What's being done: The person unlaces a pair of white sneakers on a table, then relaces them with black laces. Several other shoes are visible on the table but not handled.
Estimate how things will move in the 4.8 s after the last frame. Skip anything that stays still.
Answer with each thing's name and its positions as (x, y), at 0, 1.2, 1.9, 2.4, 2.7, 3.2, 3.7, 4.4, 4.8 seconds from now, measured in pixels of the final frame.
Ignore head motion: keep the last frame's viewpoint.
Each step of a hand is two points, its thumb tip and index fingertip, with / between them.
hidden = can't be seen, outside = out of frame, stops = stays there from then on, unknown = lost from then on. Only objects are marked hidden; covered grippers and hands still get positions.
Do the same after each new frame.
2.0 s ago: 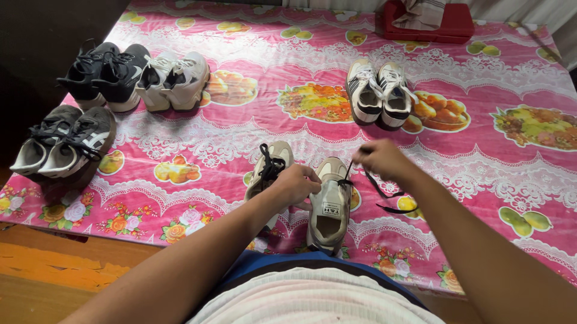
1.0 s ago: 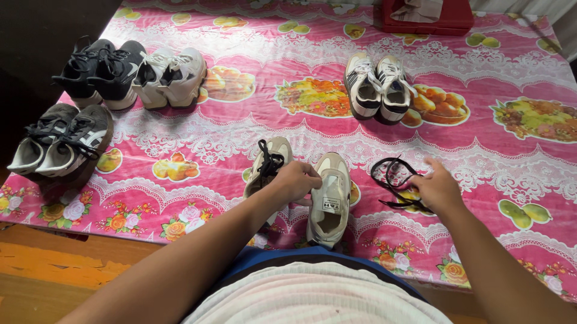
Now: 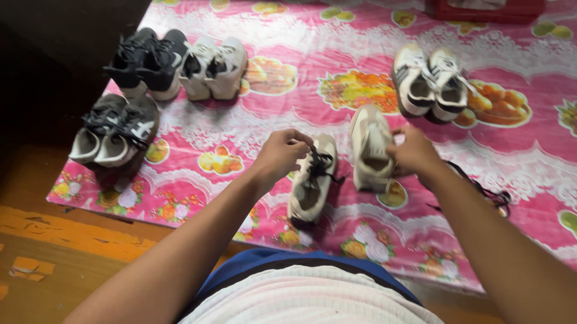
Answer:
cream sneaker: (371, 148) (345, 77) stops
cream sneaker: (313, 180) (302, 177) (306, 179) (306, 179) (305, 177) (303, 181) (306, 176) stops
black shoelace: (318, 167) (300, 148) (298, 150) (301, 153) (305, 157) (310, 160) (307, 152) (307, 157) (311, 159)
left hand: (306, 147)/(311, 146) (315, 173)/(305, 171) (277, 108)/(282, 119) (253, 118)/(255, 125) (304, 171)/(299, 161) (311, 169)/(312, 173) (307, 144)/(304, 159) (206, 71)/(211, 80) (295, 164)/(291, 155)
right hand: (388, 151)/(389, 137) (329, 186)/(332, 172) (407, 127)/(398, 131) (393, 154)/(381, 154) (324, 180)/(329, 175) (319, 172)/(317, 178) (336, 144)/(331, 150) (451, 102)/(443, 117) (324, 167)/(333, 161)

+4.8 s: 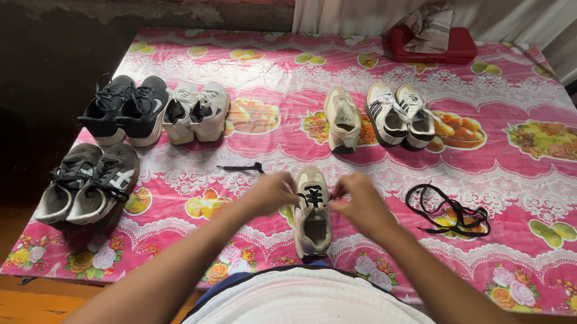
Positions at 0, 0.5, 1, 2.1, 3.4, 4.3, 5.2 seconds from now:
black shoelace: (313, 195) (315, 196) (319, 198) (320, 197) (303, 198) (308, 189) (298, 193)
left hand: (299, 201)/(293, 192) (312, 207)/(302, 192) (312, 210)/(320, 196) (317, 200)/(320, 197) (270, 172)/(272, 167) (311, 215)/(307, 197) (300, 201)/(298, 197)
right hand: (330, 204)/(337, 197) (329, 208)/(336, 199) (333, 205)/(340, 200) (330, 207)/(337, 203) (329, 209)/(338, 204) (312, 212)/(313, 202) (305, 205)/(308, 199)

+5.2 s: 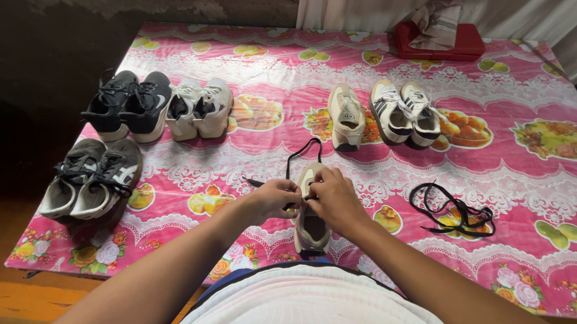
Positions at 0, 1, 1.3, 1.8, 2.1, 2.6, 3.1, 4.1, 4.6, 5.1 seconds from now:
black shoelace: (302, 192) (306, 194) (320, 189) (326, 196) (323, 192) (322, 192) (324, 194) (322, 189) (314, 192) (311, 192)
left hand: (304, 199)/(302, 196) (306, 200)/(303, 197) (305, 202)/(301, 199) (307, 206)/(303, 199) (318, 202)/(315, 186) (316, 201)/(318, 190) (315, 201)/(325, 194) (317, 198)/(315, 195) (321, 184)/(315, 192) (325, 181)/(324, 188)
right hand: (308, 203)/(312, 197) (313, 202)/(316, 195) (367, 165)/(369, 167) (401, 174)/(399, 177) (353, 194)/(360, 183) (332, 202)/(333, 203) (333, 201)/(335, 205) (328, 206)/(333, 207) stops

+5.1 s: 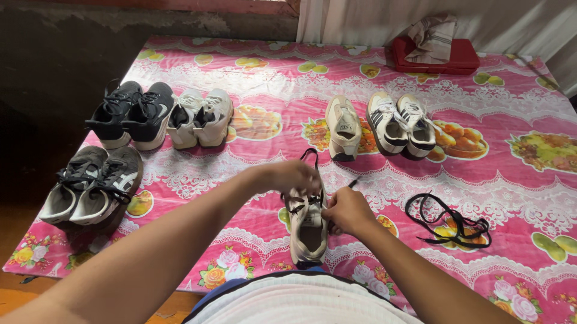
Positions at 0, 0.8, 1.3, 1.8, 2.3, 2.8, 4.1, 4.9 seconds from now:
black shoelace: (308, 198) (319, 198) (313, 198) (291, 193) (311, 195) (310, 194) (316, 193) (314, 191)
left hand: (322, 188)/(321, 195) (317, 208)/(320, 196) (313, 193)/(313, 190) (218, 138)/(228, 136) (308, 206)/(305, 189) (303, 204)/(299, 201) stops
right hand: (324, 214)/(331, 214) (327, 213)/(331, 215) (325, 212)/(333, 214) (324, 212)/(331, 215) (316, 208)/(318, 193) (327, 192)/(327, 195) (357, 191)/(357, 186) (349, 162)/(349, 160)

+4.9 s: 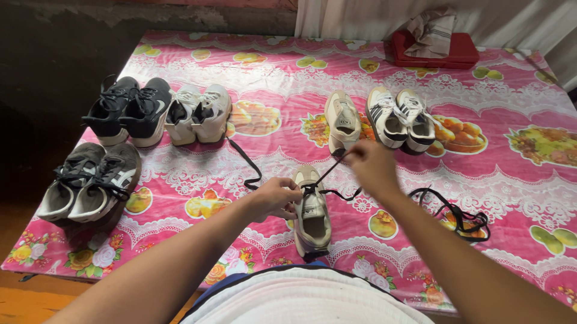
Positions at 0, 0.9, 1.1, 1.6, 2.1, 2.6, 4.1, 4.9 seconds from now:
black shoelace: (315, 187) (313, 190) (316, 191) (321, 191) (307, 192) (308, 189) (295, 202) (277, 180)
left hand: (301, 197)/(300, 197) (311, 200)/(307, 185) (313, 200)/(312, 186) (311, 200)/(321, 195) (313, 170)/(316, 176) (308, 173)/(311, 175) (307, 195)/(302, 189) (303, 208)/(297, 194)
right hand: (349, 157)/(349, 155) (318, 200)/(326, 189) (322, 197)/(327, 185) (328, 197)/(335, 189) (328, 200)/(334, 192) (326, 202)/(331, 195) (324, 206)/(328, 194) (312, 205)/(307, 199)

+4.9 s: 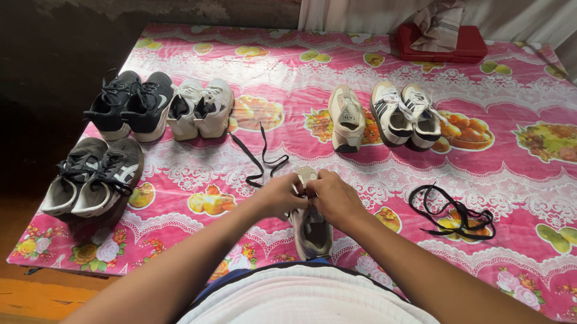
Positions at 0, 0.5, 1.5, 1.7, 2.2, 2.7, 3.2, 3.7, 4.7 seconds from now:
black shoelace: (278, 176) (306, 188) (310, 186) (302, 188) (308, 184) (304, 187) (308, 185) (324, 183) (313, 185)
left hand: (304, 204)/(298, 190) (309, 199)/(300, 184) (297, 195)/(289, 186) (297, 195)/(290, 187) (296, 193)/(291, 187) (297, 191)/(292, 188) (296, 193)/(292, 188) (302, 192)/(299, 187) (310, 182)/(312, 181)
right hand: (313, 201)/(308, 194) (319, 189)/(318, 191) (341, 183)/(341, 187) (314, 187)/(314, 180) (335, 155)/(334, 155) (315, 182)/(317, 173) (324, 171)/(334, 174) (438, 131)/(434, 135) (317, 206)/(326, 209)

